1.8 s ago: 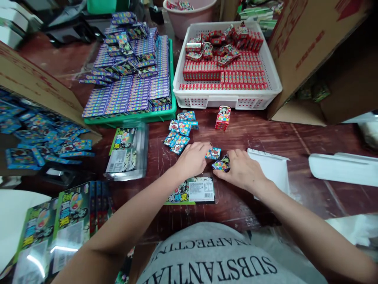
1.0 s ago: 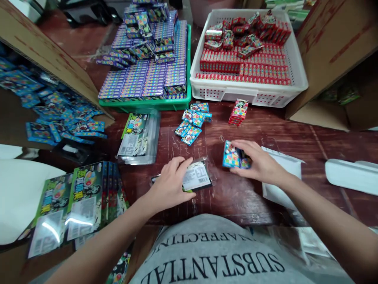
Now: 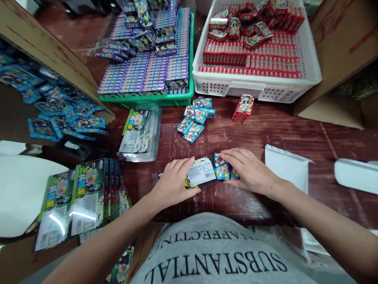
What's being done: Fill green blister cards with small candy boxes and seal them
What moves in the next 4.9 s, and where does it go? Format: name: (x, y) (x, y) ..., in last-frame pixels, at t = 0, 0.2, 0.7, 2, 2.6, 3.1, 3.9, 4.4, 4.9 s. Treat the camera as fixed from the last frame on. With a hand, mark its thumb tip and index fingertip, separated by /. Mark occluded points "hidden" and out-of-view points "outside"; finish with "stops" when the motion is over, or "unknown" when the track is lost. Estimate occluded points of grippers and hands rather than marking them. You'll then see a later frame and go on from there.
green blister card: (189, 174) (187, 172) (189, 173) (198, 171) (199, 177) (203, 172) (210, 167) (269, 139) (269, 139)
blue candy box: (221, 166) (222, 171) (231, 182) (230, 175) (226, 179) (227, 174) hidden hidden hidden
purple candy box: (234, 170) (236, 175) (247, 183) (242, 182) (239, 181) (238, 176) hidden hidden hidden
left hand: (197, 190)/(196, 159) (195, 186)/(195, 156) (194, 190)/(198, 158) (201, 188)/(203, 159) (202, 191)/(206, 162) (204, 188)/(208, 160) (204, 182)/(208, 156) (241, 112)/(258, 88) (252, 114)/(263, 93)
right hand: (227, 180)/(219, 156) (226, 186)/(220, 160) (237, 201)/(225, 170) (232, 190)/(230, 165) (237, 196)/(234, 165) (242, 191)/(233, 165) (244, 169)/(244, 145) (338, 78)/(346, 68) (330, 102)/(345, 107)

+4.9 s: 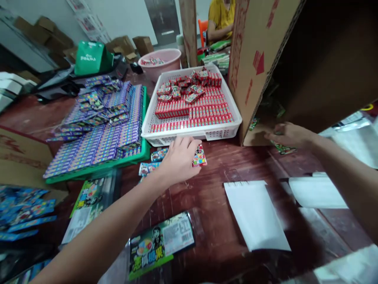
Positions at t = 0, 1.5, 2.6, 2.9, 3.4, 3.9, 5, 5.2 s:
green blister card: (161, 245) outside outside outside outside outside (137, 267) (136, 266)
red candy box: (199, 155) (195, 220) (186, 263) (182, 250) (191, 238) (183, 252) hidden hidden
green candy box: (282, 145) (216, 213) hidden hidden (203, 247) (194, 235) (191, 232) (190, 229)
left hand: (197, 166)/(201, 146) (158, 270)/(162, 232) outside/(157, 238) outside/(161, 238) (159, 280)/(162, 235) (158, 277)/(164, 234) (173, 260)/(169, 220) (172, 258)/(168, 219)
right hand: (262, 134)/(274, 135) (205, 220)/(218, 206) outside/(176, 250) (189, 270)/(178, 241) (190, 258)/(188, 233) (190, 272)/(178, 249) (197, 243)/(177, 222) (199, 241)/(180, 218)

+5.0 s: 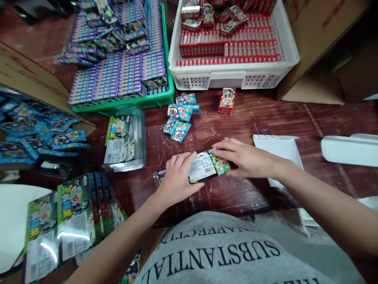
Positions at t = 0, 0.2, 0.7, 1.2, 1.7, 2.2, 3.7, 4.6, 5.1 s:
green blister card: (189, 170) (190, 169) (192, 168) (205, 155) (217, 180) (218, 184) (249, 185) (254, 180) (239, 186)
green candy box: (220, 163) (222, 160) (225, 160) (222, 136) (215, 147) hidden hidden hidden hidden
left hand: (200, 183)/(198, 154) (200, 181)/(197, 153) (203, 181)/(199, 151) (214, 169)/(197, 138) (217, 172)/(199, 143) (207, 156)/(209, 152) (263, 162)/(267, 161) (265, 160)/(269, 159) (243, 163)/(243, 160)
right hand: (225, 172)/(208, 155) (228, 169)/(213, 149) (233, 173)/(219, 152) (227, 163)/(227, 129) (227, 161)/(226, 142) (231, 167)/(231, 157) (281, 134)/(277, 128) (300, 139)/(304, 117) (253, 160)/(269, 127)

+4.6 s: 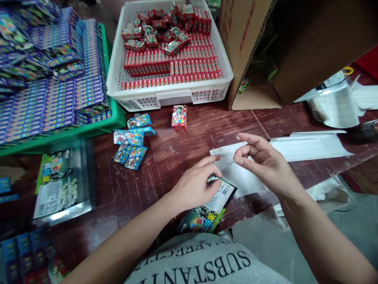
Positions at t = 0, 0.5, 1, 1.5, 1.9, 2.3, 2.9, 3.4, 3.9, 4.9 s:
green blister card: (208, 207) (185, 225) (163, 227) (167, 225) (169, 238) (167, 243) (163, 257) (161, 261) outside outside
green blister card: (54, 183) (54, 183) (54, 183) (54, 183) (54, 183) (54, 183) (54, 183) (54, 183) (54, 183) (136, 210)
left hand: (217, 181)/(221, 179) (194, 192)/(195, 186) (159, 195)/(152, 188) (157, 226)/(154, 217) (162, 211)/(162, 200) (164, 206)/(166, 201) (165, 220)/(166, 213) (167, 218)/(168, 214) outside (84, 245)/(97, 213)
right hand: (238, 159)/(240, 136) (200, 189)/(207, 154) (191, 191)/(187, 164) (187, 188)/(200, 160) (187, 200)/(190, 176) (185, 205)/(191, 169) (188, 207)/(192, 165) (176, 212)/(169, 201) (11, 278)/(37, 248) outside/(72, 260)

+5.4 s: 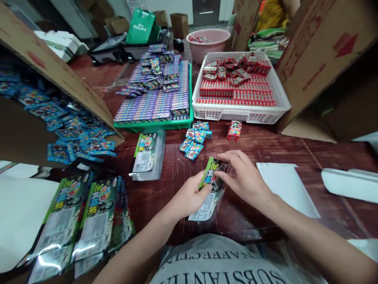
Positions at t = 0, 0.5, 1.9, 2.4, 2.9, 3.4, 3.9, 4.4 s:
green blister card: (209, 189) (214, 204) (208, 176) stops
blue candy box: (199, 136) (199, 136) (213, 140) (251, 177) (244, 176) (250, 182) (235, 177) (232, 176)
purple candy box: hidden hidden (183, 101) (244, 151) (243, 148) (281, 164) stops
left hand: (213, 185)/(219, 171) (221, 208)/(224, 187) (183, 111)/(182, 107) (235, 161)/(238, 150) (231, 156)/(234, 143) (256, 200)/(262, 157) (241, 187)/(245, 155) (234, 131)/(240, 114)

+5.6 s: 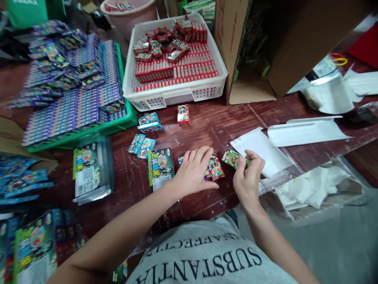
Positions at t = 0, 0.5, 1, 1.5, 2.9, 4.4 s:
green blister card: (161, 169) (164, 179) (149, 190) (157, 182) (174, 179) (182, 177)
blue candy box: (181, 161) (187, 169) (186, 166) (185, 173) hidden hidden
purple candy box: (207, 172) (200, 169) (198, 166) (198, 173) (198, 172) hidden
green candy box: (232, 159) (226, 169) (224, 163) (224, 163) (226, 169) (204, 170)
left hand: (217, 185)/(214, 150) (147, 185)/(177, 180) (161, 205)/(160, 176) (175, 195)/(165, 167) (185, 192)/(180, 164) (192, 191)/(188, 163)
right hand: (240, 159)/(243, 151) (220, 197)/(212, 160) (191, 177)/(184, 158) (192, 185)/(183, 161) (221, 186)/(211, 155) (209, 183)/(199, 161)

